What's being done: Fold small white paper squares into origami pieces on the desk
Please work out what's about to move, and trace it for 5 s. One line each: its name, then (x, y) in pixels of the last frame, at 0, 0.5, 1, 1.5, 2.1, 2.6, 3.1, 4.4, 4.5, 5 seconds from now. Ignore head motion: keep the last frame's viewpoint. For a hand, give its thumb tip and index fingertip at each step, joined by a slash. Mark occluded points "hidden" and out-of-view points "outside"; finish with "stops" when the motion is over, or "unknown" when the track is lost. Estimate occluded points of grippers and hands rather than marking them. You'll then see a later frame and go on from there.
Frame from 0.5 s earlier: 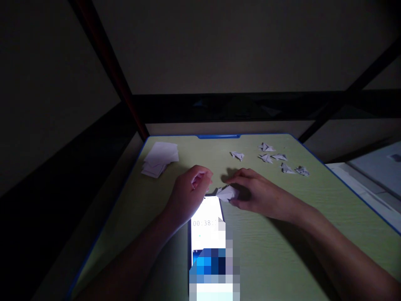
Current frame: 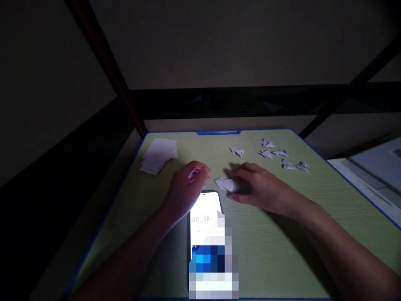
left hand: (209, 170)/(211, 175) (210, 171)/(212, 176) (211, 173)/(213, 178) (212, 174)/(213, 179) (223, 181)/(221, 174) (222, 181)/(219, 183) (223, 184)/(223, 179) (222, 181)/(220, 181) (219, 175)/(217, 170) (223, 180)/(223, 180)
right hand: (232, 193)/(229, 174) (231, 191)/(229, 174) (231, 189)/(230, 174) (232, 186)/(228, 173) (228, 190)/(221, 171) (229, 185)/(224, 173) (229, 183)/(227, 179) (228, 182)/(228, 182) (232, 180)/(231, 178) (236, 182)/(231, 167)

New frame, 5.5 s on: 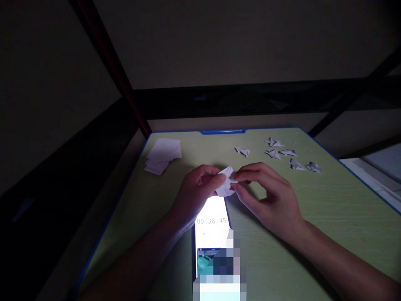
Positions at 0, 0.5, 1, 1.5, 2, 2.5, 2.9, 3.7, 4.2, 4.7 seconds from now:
partly folded white origami paper: (226, 181) (226, 186) (227, 187) (227, 186) (228, 185) (227, 185) (227, 184) (227, 184) (229, 188) (233, 186)
left hand: (226, 176)/(222, 177) (224, 178)/(230, 180) (226, 186)/(230, 177) (227, 186)/(228, 177) (231, 188)/(229, 178) (224, 189)/(230, 183) (224, 188)/(232, 181) (226, 188)/(231, 178) (229, 187)/(227, 183) (225, 184)/(228, 179)
right hand: (236, 186)/(232, 180) (236, 188)/(231, 185) (234, 191)/(226, 187) (229, 191)/(230, 187) (237, 187)/(236, 187) (232, 190)/(234, 190) (235, 186)/(232, 185) (232, 189)/(232, 183) (230, 189)/(229, 190) (230, 187)/(230, 187)

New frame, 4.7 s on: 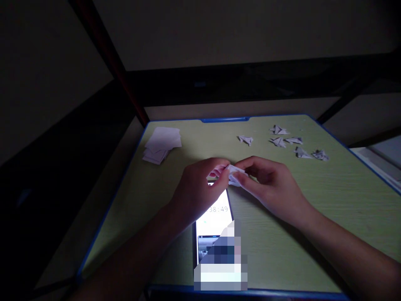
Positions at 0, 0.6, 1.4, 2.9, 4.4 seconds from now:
partly folded white origami paper: (235, 175) (238, 178) (236, 178) (236, 175) (238, 182)
left hand: (226, 174)/(230, 168) (228, 175)/(233, 165) (227, 175)/(226, 178) (227, 173)/(230, 173) (228, 178)/(225, 177)

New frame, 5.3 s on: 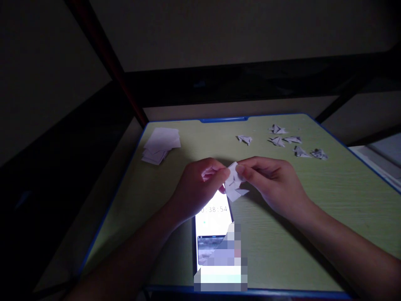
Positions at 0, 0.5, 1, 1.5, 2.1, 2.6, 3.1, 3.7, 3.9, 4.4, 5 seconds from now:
partly folded white origami paper: (234, 181) (235, 186) (238, 198) (239, 191) (235, 185) (234, 182) (231, 183) (230, 177) (230, 177) (226, 173) (227, 179)
left hand: (228, 174)/(229, 181) (229, 180)/(226, 186) (231, 186)/(228, 195) (233, 184)/(230, 192) (232, 179)/(227, 190) (230, 177)/(224, 185) (233, 176)/(228, 188) (230, 172)/(229, 183) (228, 174)/(228, 182) (226, 169)/(224, 182) (226, 175)/(221, 184)
right hand: (236, 170)/(232, 175) (235, 176)/(237, 179) (236, 179)/(240, 187) (239, 174)/(241, 183) (235, 175)/(240, 187) (233, 174)/(237, 181) (236, 171)/(235, 180) (237, 172)/(234, 168) (238, 170)/(237, 168) (243, 174)/(233, 171) (239, 179)/(228, 174)

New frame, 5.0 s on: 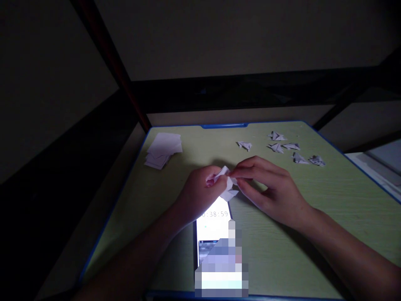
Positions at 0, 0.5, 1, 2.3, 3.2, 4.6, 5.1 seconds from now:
left hand: (227, 179)/(221, 188) (227, 180)/(224, 190) (228, 180)/(225, 190) (236, 181)/(236, 185) (235, 180)/(233, 187) (230, 174)/(231, 189) (234, 180)/(231, 187)
right hand: (239, 183)/(228, 178) (238, 184)/(230, 181) (237, 183)/(232, 181) (236, 175)/(236, 175) (234, 176)/(238, 181) (235, 175)/(235, 180) (236, 175)/(233, 179)

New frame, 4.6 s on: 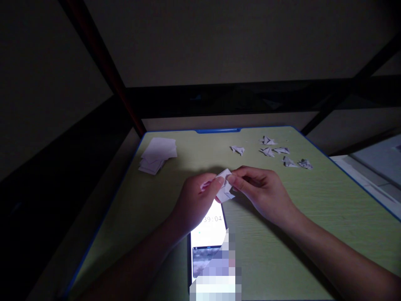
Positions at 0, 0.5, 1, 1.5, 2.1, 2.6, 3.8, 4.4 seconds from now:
left hand: (224, 179)/(224, 194) (227, 185)/(225, 193) (223, 186)/(225, 191) (224, 184)/(225, 192) (224, 186)/(221, 196) (217, 178)/(219, 184) (222, 184)/(226, 182) (223, 185)/(224, 176)
right hand: (228, 180)/(228, 185) (229, 181)/(226, 185) (227, 181)/(230, 188) (230, 177)/(231, 185) (230, 179)/(231, 185) (232, 179)/(236, 185) (235, 178)/(238, 185) (232, 183)/(236, 191)

